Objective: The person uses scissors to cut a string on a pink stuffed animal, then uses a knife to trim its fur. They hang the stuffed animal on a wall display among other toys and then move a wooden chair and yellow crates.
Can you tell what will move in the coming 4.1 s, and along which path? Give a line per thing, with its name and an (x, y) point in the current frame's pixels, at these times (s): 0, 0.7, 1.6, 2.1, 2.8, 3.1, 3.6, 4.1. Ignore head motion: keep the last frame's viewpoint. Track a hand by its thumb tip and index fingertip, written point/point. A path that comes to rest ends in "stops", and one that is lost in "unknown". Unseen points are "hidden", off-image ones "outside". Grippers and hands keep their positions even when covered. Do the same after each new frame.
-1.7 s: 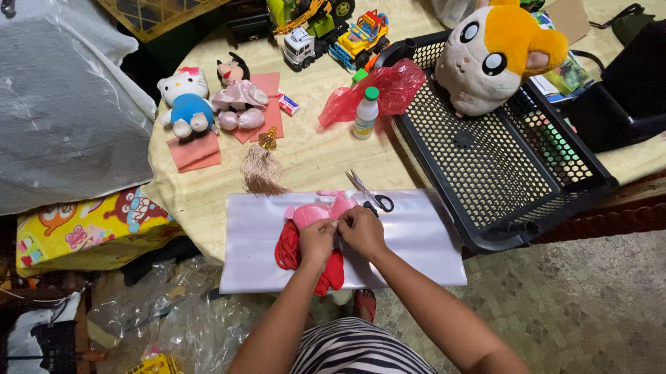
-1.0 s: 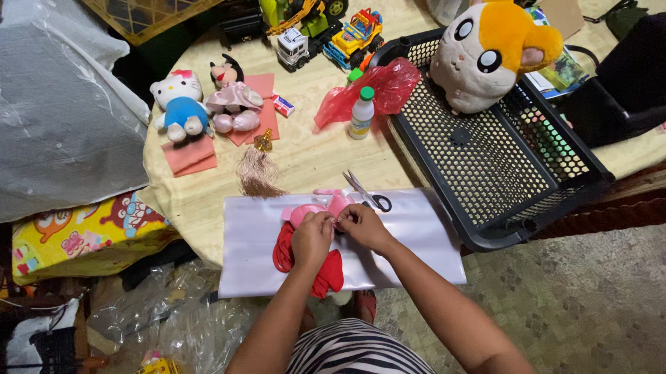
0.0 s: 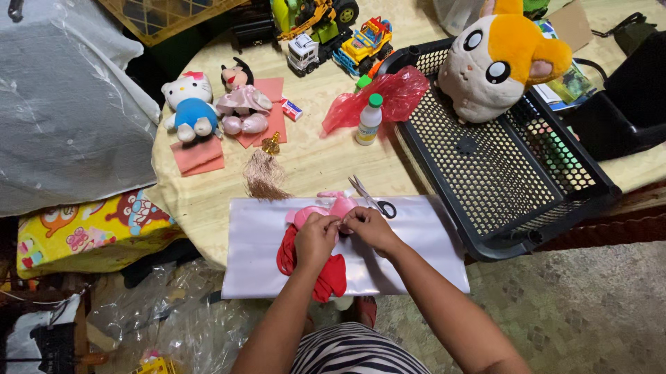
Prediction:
Pink Panther plush toy: (327, 215) (328, 217) (329, 222) (324, 225) (324, 224) (323, 225) stops
left hand: (336, 224)/(337, 218) (338, 220)/(337, 230) (328, 228)/(325, 226) (320, 221)/(319, 226) (322, 217)/(322, 219) (322, 220)/(321, 223) (324, 225)/(321, 223) (321, 222)/(321, 218)
right hand: (346, 222)/(345, 225) (347, 231)/(348, 230) (344, 226)/(344, 220) (325, 243)/(335, 226) (322, 234)/(328, 229) (332, 232)/(334, 226) (332, 226)/(324, 216) (329, 221)/(328, 217)

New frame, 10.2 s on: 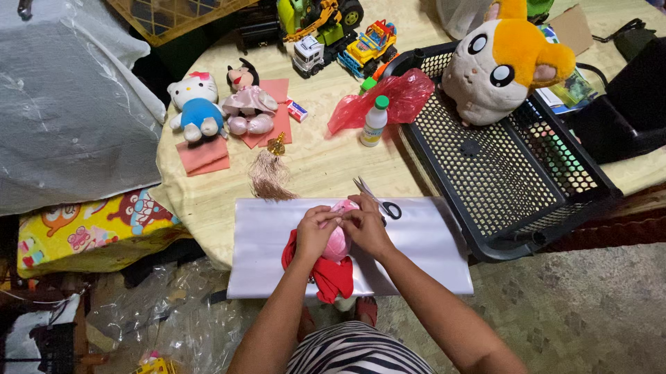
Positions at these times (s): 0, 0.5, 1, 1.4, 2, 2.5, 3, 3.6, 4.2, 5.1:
Pink Panther plush toy: (336, 234) (339, 234) (341, 234) (341, 233) (331, 232) (311, 232) (304, 233) (305, 239) (307, 217) (187, 228)
left hand: (338, 221)/(337, 214) (338, 222)/(339, 215) (342, 225)/(338, 222) (342, 227)/(339, 219) (334, 218)/(334, 215) (311, 215)/(312, 213) (305, 216)/(308, 215) (315, 227)/(312, 221) (299, 187)/(290, 178) (166, 207)/(181, 185)
right hand: (341, 225)/(344, 219) (343, 224)/(345, 219) (348, 226)/(345, 221) (348, 223)/(346, 219) (342, 215)/(340, 212) (317, 210)/(318, 208) (313, 212)/(313, 210) (316, 216)/(316, 215) (306, 190)/(308, 183) (183, 194)/(176, 190)

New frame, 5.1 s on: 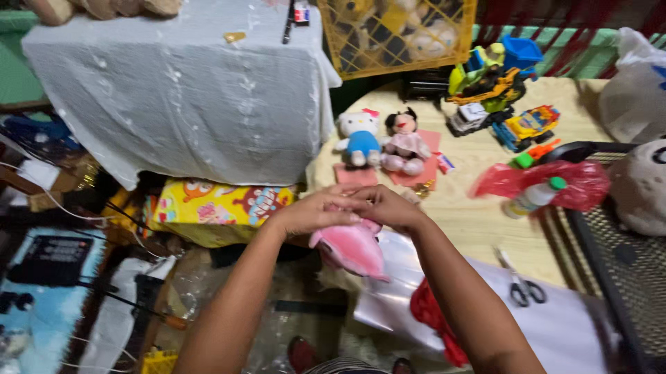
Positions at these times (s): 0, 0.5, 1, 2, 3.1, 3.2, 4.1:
Pink Panther plush toy: (352, 245) (286, 159) (260, 105) (250, 48) (259, 20) (259, 13) outside
left hand: (352, 223)/(365, 208) (232, 131)/(271, 136) (228, 90)/(244, 97) (230, 33)/(245, 45) outside/(258, 15) outside/(257, 7) outside
right hand: (352, 214)/(344, 208) (297, 166)/(283, 171) (281, 117)/(277, 125) (331, 32)/(338, 29) (326, 45)/(332, 45) (324, 44)/(328, 45) (330, 44)/(332, 45)

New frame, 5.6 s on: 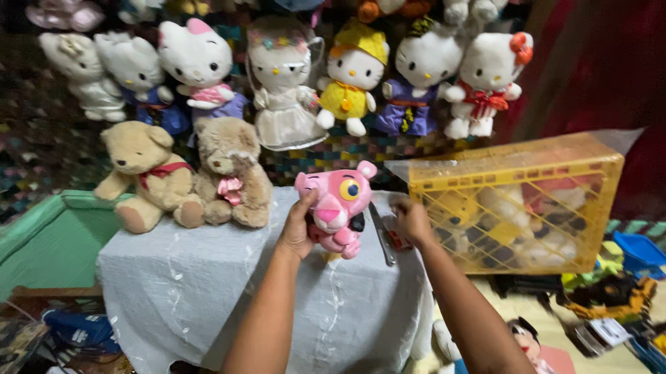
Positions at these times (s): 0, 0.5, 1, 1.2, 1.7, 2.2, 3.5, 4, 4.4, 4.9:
Pink Panther plush toy: (335, 208) (338, 213) (337, 214) (333, 214) (320, 212) (314, 206) (322, 224) (332, 238) (354, 258) (380, 279)
small red, white and blue box: (398, 239) (398, 239) (398, 239) (398, 239) (382, 222) (363, 216) hidden hidden hidden (340, 248)
left hand: (312, 192)/(330, 192) (315, 198)/(334, 199) (315, 198)/(333, 198) (311, 199)/(328, 202) (297, 198)/(314, 199) (284, 194)/(300, 193) (311, 233)/(323, 204) (317, 250)/(331, 219) (331, 269)/(353, 235) (355, 289)/(378, 247)
right hand: (392, 210)/(391, 204) (392, 209)/(386, 202) (389, 208)/(384, 203) (393, 208)/(392, 203) (382, 231)/(398, 212) (370, 229)/(370, 217) (355, 209)/(359, 210) (352, 204)/(352, 204) (368, 234)/(366, 231) (392, 253)/(386, 247)

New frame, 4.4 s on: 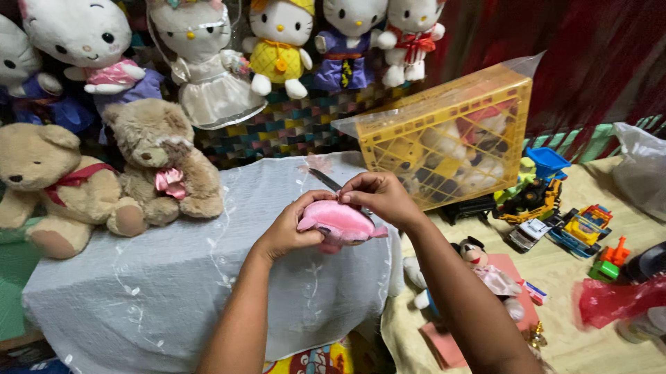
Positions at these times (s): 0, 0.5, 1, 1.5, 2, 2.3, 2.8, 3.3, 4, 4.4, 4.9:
Pink Panther plush toy: (338, 222) (368, 235) (337, 254) (223, 279) (132, 275) (105, 266) (35, 269) outside outside outside outside
left hand: (319, 237)/(332, 200) (348, 250)/(360, 206) (315, 268)/(329, 213) (193, 295)/(209, 229) (80, 279)/(102, 230) (62, 281)/(40, 228) (24, 334)/outside outside outside outside outside
right hand: (347, 196)/(344, 194) (374, 209)/(368, 204) (337, 223)/(334, 220) (231, 235)/(227, 231) (145, 243)/(140, 222) (112, 237)/(112, 212) (63, 241)/(65, 211) (18, 252)/(27, 223) outside outside outside

